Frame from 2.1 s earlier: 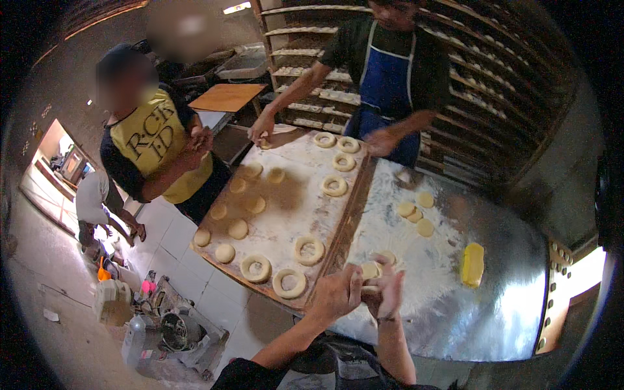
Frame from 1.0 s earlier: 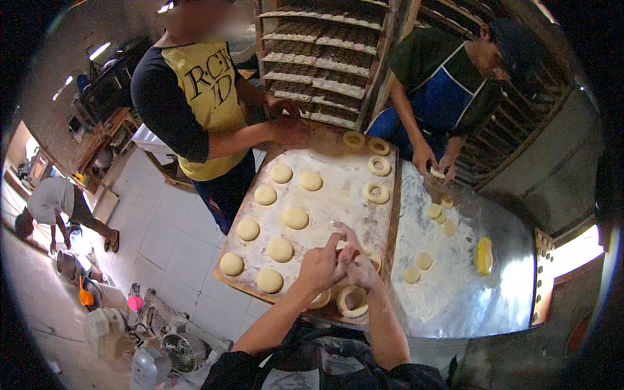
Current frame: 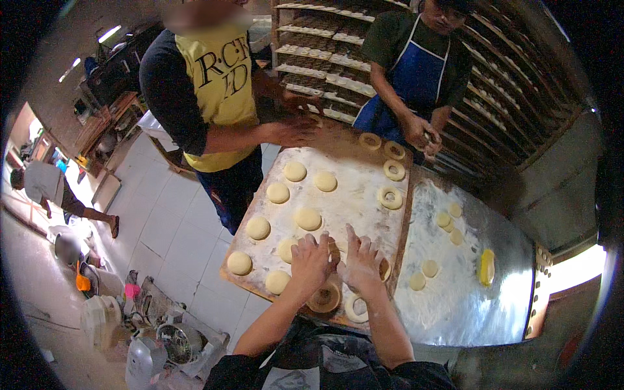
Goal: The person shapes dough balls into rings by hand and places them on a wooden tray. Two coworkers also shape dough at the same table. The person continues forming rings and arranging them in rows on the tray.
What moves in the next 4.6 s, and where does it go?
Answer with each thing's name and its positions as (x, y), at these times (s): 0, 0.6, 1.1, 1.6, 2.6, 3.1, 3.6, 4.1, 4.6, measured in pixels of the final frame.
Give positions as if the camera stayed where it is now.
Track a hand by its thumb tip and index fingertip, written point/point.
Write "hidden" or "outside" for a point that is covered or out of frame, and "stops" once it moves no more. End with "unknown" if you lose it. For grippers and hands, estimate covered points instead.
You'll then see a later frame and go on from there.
dough piece: (307, 218) (319, 232) (437, 279) (448, 287) (432, 296) (369, 277) (330, 255) (302, 246) (301, 247)
dough piece: (287, 250) (303, 252) (426, 299) stops
left hand: (328, 258)/(321, 235) (311, 255)/(305, 250) (421, 297)/(425, 288) (451, 294)/(446, 287) (432, 288)/(422, 275) (362, 272)/(353, 260) (314, 238)/(316, 237) (288, 225)/(272, 209) (284, 246)/(266, 226)
right hand: (341, 261)/(351, 227) (325, 235)/(330, 215) (439, 279)/(446, 270) (447, 290)/(454, 272) (450, 279)/(427, 270) (372, 260)/(360, 247) (338, 234)/(322, 222) (304, 222)/(326, 202) (294, 235)/(298, 207)

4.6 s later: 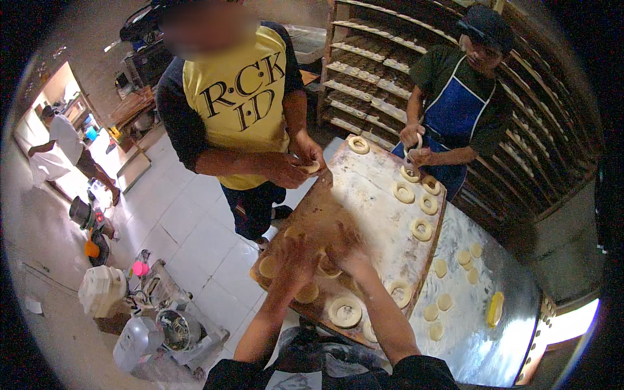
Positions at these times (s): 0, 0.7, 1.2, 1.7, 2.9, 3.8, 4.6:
dough piece: (293, 234) (423, 288) (452, 315) (470, 319) (353, 295) (276, 272) (269, 275)
dough ball: (306, 292) (365, 281) (451, 296) (456, 298) stops
dough piece: (270, 266) (270, 266) (270, 266) (270, 266) (270, 266) (270, 266) (302, 307)
left hand: (314, 259)/(300, 237) (370, 292)/(370, 274) (451, 294)/(453, 286) (467, 327)/(468, 318) (342, 287)/(338, 282) (260, 252)/(242, 239) (269, 276)/(264, 260)
right hand: (324, 250)/(333, 224) (414, 293)/(420, 279) (447, 318)/(453, 313) (466, 317)/(481, 302) (359, 290)/(344, 267) (275, 252)/(280, 223) (309, 314)/(308, 300)

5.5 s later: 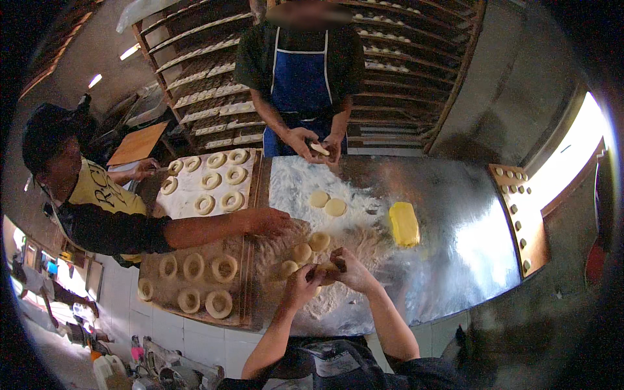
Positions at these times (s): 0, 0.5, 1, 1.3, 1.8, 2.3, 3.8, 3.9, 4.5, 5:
dough piece: (327, 269) (315, 275) (263, 295) (211, 298) (170, 290) (164, 294) stops
left hand: (321, 276)/(317, 267) (314, 275)/(304, 255) (246, 286)/(246, 279) (196, 289)/(203, 290) (164, 284)/(167, 278) (158, 277)/(146, 269) (200, 288)/(194, 272) (214, 285)/(211, 268) (311, 290)/(307, 282) (299, 279)/(291, 261)
right hand: (328, 271)/(330, 260) (331, 275)/(319, 258) (262, 276)/(249, 274) (214, 281)/(200, 275) (163, 274)/(166, 267) (163, 271)/(168, 246) (324, 284)/(329, 275) (323, 283)/(328, 274) (316, 290)/(320, 266) (320, 287)/(308, 263)

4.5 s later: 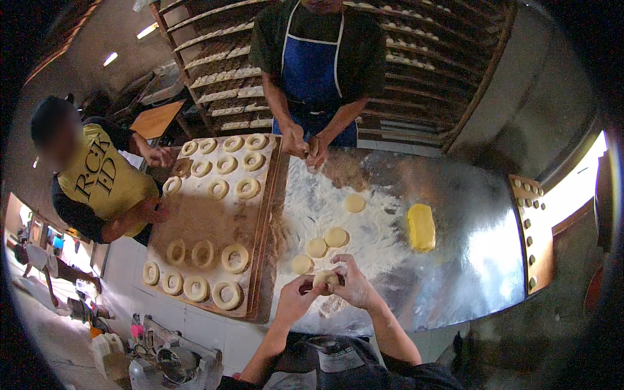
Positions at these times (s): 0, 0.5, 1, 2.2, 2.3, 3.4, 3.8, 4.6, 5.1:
dough piece: (326, 281) (322, 276) (314, 276) (165, 239) (164, 230) (154, 245) stops
dough piece: (301, 263) (301, 263) (301, 263) (301, 263) (301, 263) (311, 260) (323, 273) (336, 269) (342, 273)
left hand: (323, 288)/(319, 279) (312, 276)/(307, 257) (308, 270)/(304, 262) (163, 235)/(162, 231) (167, 232)/(163, 224) (248, 265)/(247, 254) (323, 274)/(321, 270) (336, 270)/(338, 257) (350, 271)/(346, 265)
right hand: (327, 288)/(334, 264) (333, 286)/(324, 261) (337, 269)/(309, 263) (179, 231)/(183, 219) (173, 224)/(179, 210) (306, 262)/(319, 262) (325, 279)/(338, 258) (356, 267)/(348, 257) (352, 262)/(344, 245)

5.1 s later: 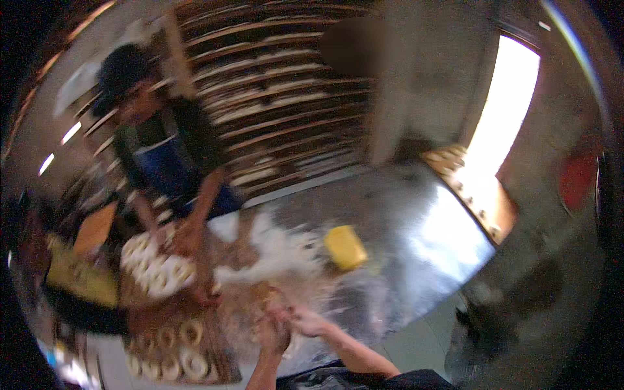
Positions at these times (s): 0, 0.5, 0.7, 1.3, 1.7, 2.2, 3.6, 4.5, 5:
dough piece: (281, 314) (236, 314) (220, 318) (171, 306) (172, 298) (165, 304) stops
left hand: (282, 309)/(283, 306) (243, 305)/(243, 302) (216, 308)/(214, 303) (162, 285)/(156, 281) (176, 300)/(167, 288) (162, 313)/(150, 300) outside outside outside
right hand: (286, 302)/(277, 290) (247, 300)/(239, 290) (221, 304)/(214, 294) (171, 288)/(174, 262) (180, 301)/(169, 273) (197, 313)/(200, 289) (374, 362)/(376, 363) (354, 366)/(355, 364) (354, 370)/(356, 367)

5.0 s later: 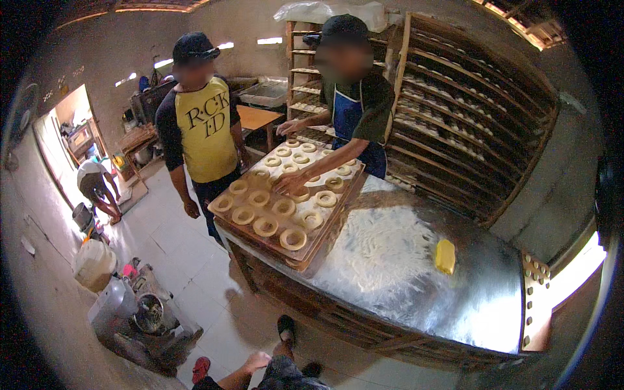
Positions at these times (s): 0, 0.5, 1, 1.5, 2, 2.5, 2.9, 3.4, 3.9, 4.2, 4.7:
dough piece: hidden hidden hidden (290, 256) (379, 256) (383, 254) (374, 250) (356, 247) (320, 254) (315, 253) (312, 246)
dough ball: hidden hidden hidden (269, 235) (360, 248) stops
left hand: (270, 361)/(273, 361) (255, 362)/(257, 361) (246, 284)/(246, 279) (276, 247)/(272, 241) (359, 255)/(364, 248) (381, 257)/(377, 255) (371, 249)/(370, 237) (355, 250)/(351, 251) (315, 251)/(316, 243) (310, 240)/(309, 238) (311, 235)/(309, 227)
right hand: (360, 359)/(361, 359) (349, 370)/(350, 370) (331, 333)/(328, 332) (284, 266)/(291, 258) (380, 257)/(387, 251) (382, 260)/(390, 249) (382, 254)/(377, 246) (374, 237)/(360, 236) (343, 246)/(328, 228) (332, 237)/(328, 230) (314, 242)/(328, 234)

